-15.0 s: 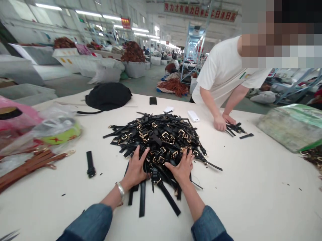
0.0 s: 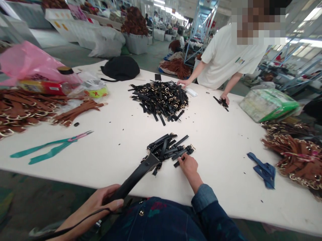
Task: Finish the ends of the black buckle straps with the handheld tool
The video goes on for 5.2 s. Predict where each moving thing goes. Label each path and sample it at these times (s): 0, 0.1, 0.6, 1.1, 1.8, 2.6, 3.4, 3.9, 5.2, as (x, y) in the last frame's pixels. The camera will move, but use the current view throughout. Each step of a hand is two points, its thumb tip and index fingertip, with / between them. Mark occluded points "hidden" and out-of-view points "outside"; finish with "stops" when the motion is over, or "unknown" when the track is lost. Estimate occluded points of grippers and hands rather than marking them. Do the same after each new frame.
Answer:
black corded handheld tool: (132, 181) (135, 183) (139, 187) (151, 183) (159, 180) (156, 185) (156, 186) (156, 187) (159, 184)
black strap with gold buckle: (183, 158) (185, 159) (182, 182) (187, 178) (188, 179) (186, 182) (186, 182) (186, 181) (186, 180)
left hand: (126, 198)/(126, 199) (128, 199)/(129, 199) (133, 201)/(132, 203) (149, 194)/(147, 194) (160, 186)/(159, 174) (154, 193)/(156, 177) (155, 193)/(157, 177) (153, 194)/(156, 178) (159, 191)/(160, 176)
right hand: (180, 159)/(182, 160) (183, 161)/(184, 161) (188, 193)/(182, 185) (177, 174)/(178, 168) (183, 176)/(182, 172) (177, 177)/(177, 174) (179, 178)/(179, 176) (179, 178)/(180, 177) (182, 179)/(183, 176)

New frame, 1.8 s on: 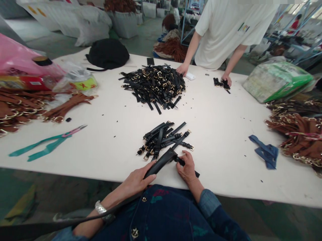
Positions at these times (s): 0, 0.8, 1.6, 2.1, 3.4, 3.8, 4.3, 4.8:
black corded handheld tool: (155, 169) (151, 174) (151, 175) (151, 176) (154, 173) (163, 169) (158, 173) (155, 174)
left hand: (155, 174)/(155, 163) (148, 182)/(151, 166) (149, 182)/(152, 166) (148, 183)/(151, 167) (153, 180)/(155, 165) (161, 177)/(163, 160) (156, 181)/(159, 164) (153, 181)/(156, 165)

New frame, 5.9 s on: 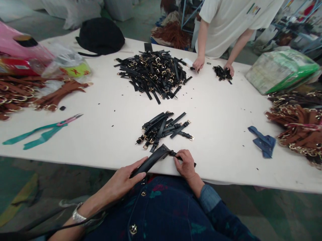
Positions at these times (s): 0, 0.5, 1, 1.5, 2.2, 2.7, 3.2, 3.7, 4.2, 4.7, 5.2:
black corded handheld tool: (148, 164) (151, 160) (149, 164) (146, 167) (149, 161) (154, 157) (149, 163) (155, 157) (149, 164) (149, 157) (148, 164)
left hand: (146, 173)/(147, 158) (150, 168)/(151, 154) (148, 171)/(150, 156) (144, 174)/(147, 159) (148, 167)/(150, 154) (153, 164)/(154, 151) (148, 171)/(149, 156) (154, 164)/(155, 151) (148, 172)/(149, 157) (148, 165)/(148, 152) (144, 173)/(147, 159)
right hand: (176, 158)/(176, 157) (175, 155)/(174, 156) (174, 153)/(174, 155) (174, 148)/(174, 149) (177, 159)/(177, 155) (176, 158)/(178, 154) (177, 159)/(179, 157) (174, 158)/(176, 155) (174, 158)/(176, 155) (174, 157)/(176, 155) (172, 157)/(175, 150)

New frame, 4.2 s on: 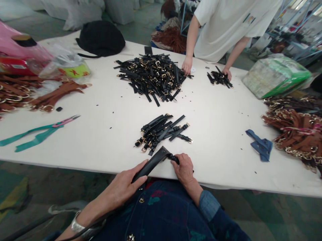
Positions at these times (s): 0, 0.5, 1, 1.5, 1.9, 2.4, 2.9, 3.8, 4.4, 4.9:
black corded handheld tool: (148, 167) (149, 160) (147, 167) (146, 170) (150, 166) (152, 166) (152, 166) (149, 164) (145, 161) (155, 164)
black strap with gold buckle: (178, 161) (177, 159) (179, 161) (183, 158) (185, 158) (185, 158) (185, 158) (184, 159) (182, 159) (186, 158)
left hand: (147, 175)/(148, 160) (147, 168)/(148, 155) (143, 176)/(146, 162) (139, 180)/(146, 164) (143, 174)/(151, 160) (145, 173)/(151, 159) (143, 173)/(150, 160) (143, 170)/(150, 158) (140, 169)/(148, 156) (148, 172)/(154, 159)

